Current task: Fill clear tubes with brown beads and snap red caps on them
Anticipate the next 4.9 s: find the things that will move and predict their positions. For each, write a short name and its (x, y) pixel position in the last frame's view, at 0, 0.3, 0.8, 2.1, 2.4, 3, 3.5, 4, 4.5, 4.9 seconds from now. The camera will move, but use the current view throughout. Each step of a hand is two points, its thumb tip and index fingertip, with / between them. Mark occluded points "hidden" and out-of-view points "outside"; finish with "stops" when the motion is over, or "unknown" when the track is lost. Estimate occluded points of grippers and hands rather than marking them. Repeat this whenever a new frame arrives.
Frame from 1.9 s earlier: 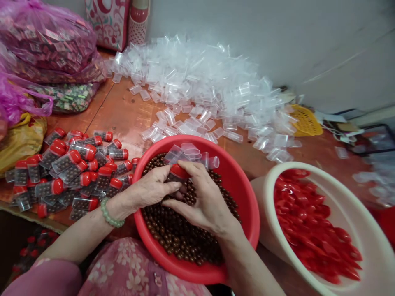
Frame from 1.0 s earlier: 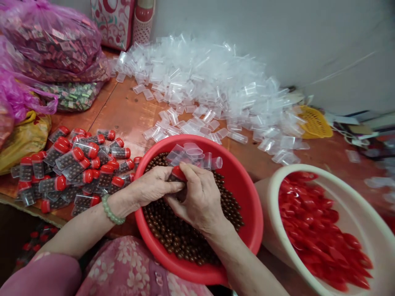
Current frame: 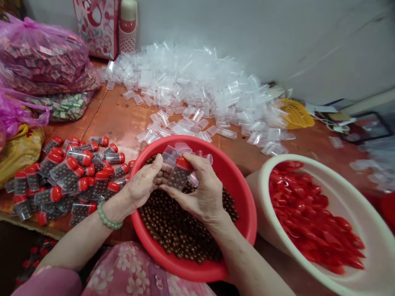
bead-filled clear tube with red cap: (180, 174) (170, 184) (181, 193) hidden hidden hidden hidden hidden hidden hidden
red plastic cap: hidden hidden hidden hidden hidden hidden hidden (206, 182) (201, 183) (196, 184)
empty clear plastic tube: hidden hidden hidden hidden hidden hidden hidden (199, 162) (190, 204) (190, 204)
left hand: (163, 152)/(178, 175) (172, 153)/(189, 173) (172, 164)/(191, 185) (191, 222)/(194, 207) (194, 213)/(192, 205) (181, 205)/(188, 193) (184, 206)/(185, 194) (181, 204)/(187, 186) (182, 198)/(184, 179) (181, 200)/(183, 181)
right hand: (161, 184)/(178, 156) (158, 190)/(168, 164) (162, 202)/(171, 171) (195, 180)/(199, 170) (199, 182)/(199, 171) (202, 165)/(200, 149) (200, 169)/(187, 157) (196, 165)/(191, 165) (210, 178)/(195, 173) (193, 168)/(181, 164)

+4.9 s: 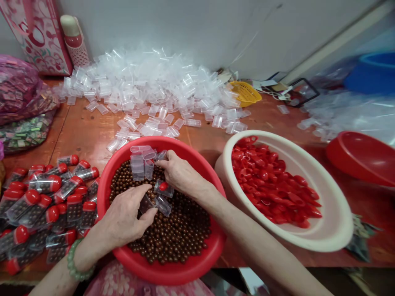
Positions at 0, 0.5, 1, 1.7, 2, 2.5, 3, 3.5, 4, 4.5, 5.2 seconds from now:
clear plastic tube: (147, 202) (146, 200) (146, 200) (146, 193) (144, 200) (144, 201) (148, 202) (147, 196) (142, 194) (139, 191) (139, 197)
red plastic cap: (163, 187) (163, 187) (159, 184) (155, 181) (169, 177) (175, 183) (173, 198) (174, 189) (161, 185) (145, 188) (136, 194)
left hand: (151, 207)/(152, 187) (151, 205)/(152, 186) (152, 205)/(151, 184) (148, 201)/(148, 180) (157, 213)/(155, 194) (157, 213)/(153, 198) (166, 218)/(161, 204) (159, 209)/(158, 200) (156, 205)/(154, 195) (151, 202)/(151, 192) (150, 206)/(153, 196)
right hand: (163, 169)/(154, 167) (152, 166)/(150, 165) (150, 167)/(149, 164) (164, 179)/(160, 179) (168, 180)/(170, 183) (170, 182)/(168, 167) (169, 192)/(171, 173) (173, 178)/(180, 159) (167, 181)/(172, 170) (155, 189)/(145, 179) (151, 190)/(144, 183)

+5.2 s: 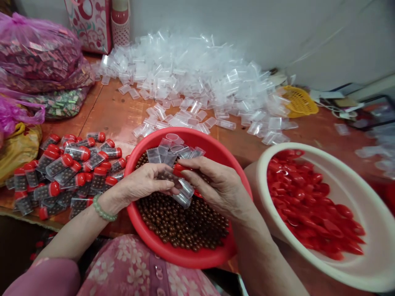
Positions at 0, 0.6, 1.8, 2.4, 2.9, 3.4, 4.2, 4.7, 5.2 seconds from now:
clear plastic tube: (169, 178) (167, 175) (163, 175) (163, 178) (163, 177) (157, 173) hidden hidden hidden
red plastic cap: (179, 169) (173, 166) (166, 166) (165, 170) (165, 167) (160, 164) hidden hidden hidden
left hand: (181, 188)/(182, 180) (177, 187)/(183, 178) (173, 183)/(173, 182) (171, 185)/(180, 181) (164, 155)/(173, 172) (152, 151)/(162, 170) (131, 163)/(135, 160) (155, 173)/(154, 176) (153, 174)/(155, 176)
right hand: (183, 173)/(176, 166) (175, 167)/(172, 160) (158, 183)/(162, 156) (157, 185)/(157, 161) (154, 183)/(161, 157) (166, 185)/(171, 153) (184, 187)/(184, 179) (191, 180)/(188, 181) (164, 197)/(153, 188)

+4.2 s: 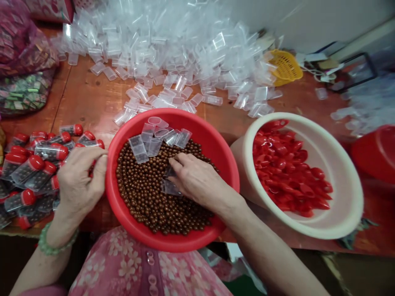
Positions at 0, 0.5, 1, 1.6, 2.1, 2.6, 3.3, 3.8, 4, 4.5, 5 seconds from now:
clear plastic tube: (171, 173) hidden hidden (157, 178) (153, 178) (146, 168) (143, 167) (148, 173) (143, 168) (149, 181) (151, 178)
red plastic cap: (201, 180) (201, 180) (201, 180) hidden hidden (196, 181) (160, 171) (167, 181) (162, 180) (179, 160) (174, 162)
left hand: (105, 160)/(110, 155) (136, 166)/(136, 169) (133, 168)/(137, 168) (150, 189)/(155, 154) (156, 187)/(168, 165) (161, 179)/(164, 173) (159, 178)/(155, 164) (162, 183)/(159, 176) (163, 181)/(153, 168) (163, 189)/(163, 183) (166, 189)/(168, 181)
right hand: (170, 174)/(170, 165) (177, 166)/(174, 167) (150, 189)/(137, 181) (157, 189)/(146, 173) (162, 194)/(154, 171) (202, 180)/(193, 176) (162, 176)/(151, 172) (162, 186)/(160, 170) (157, 187)/(150, 176) (173, 166)/(182, 157) (175, 166)/(179, 156)

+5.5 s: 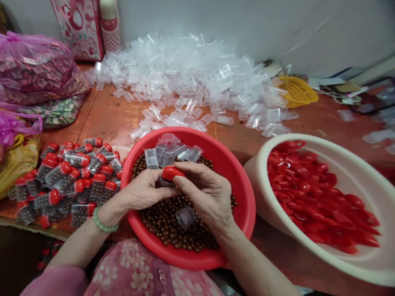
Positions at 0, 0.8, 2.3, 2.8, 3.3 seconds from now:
clear plastic tube: (167, 181) (164, 177) (163, 180) (160, 184) (209, 164)
red plastic cap: (173, 173) (179, 165) (164, 166) (159, 171) (227, 154)
left hand: (186, 195)/(182, 193) (176, 188)/(175, 184) (173, 182)/(173, 186) (167, 179)/(171, 185) (151, 136)/(173, 154)
right hand: (175, 176)/(174, 167) (181, 170)/(181, 160) (152, 194)/(159, 162) (153, 188)/(155, 166) (192, 174)/(220, 140)

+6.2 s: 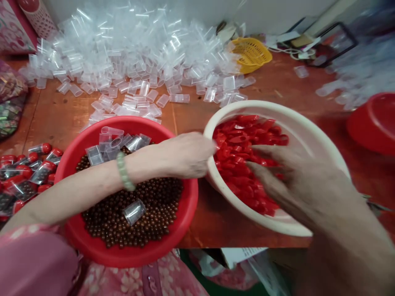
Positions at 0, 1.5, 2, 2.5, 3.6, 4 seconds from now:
handful of red caps: hidden hidden hidden (246, 165) (155, 161) (155, 161)
left hand: (201, 163)/(197, 174) (121, 184)/(123, 189) (156, 169)/(161, 169) unknown
right hand: (238, 163)/(235, 152) (135, 199)/(132, 183) (188, 181)/(183, 187) (220, 160)/(231, 143) (244, 176)/(256, 147) (242, 192)/(251, 161)

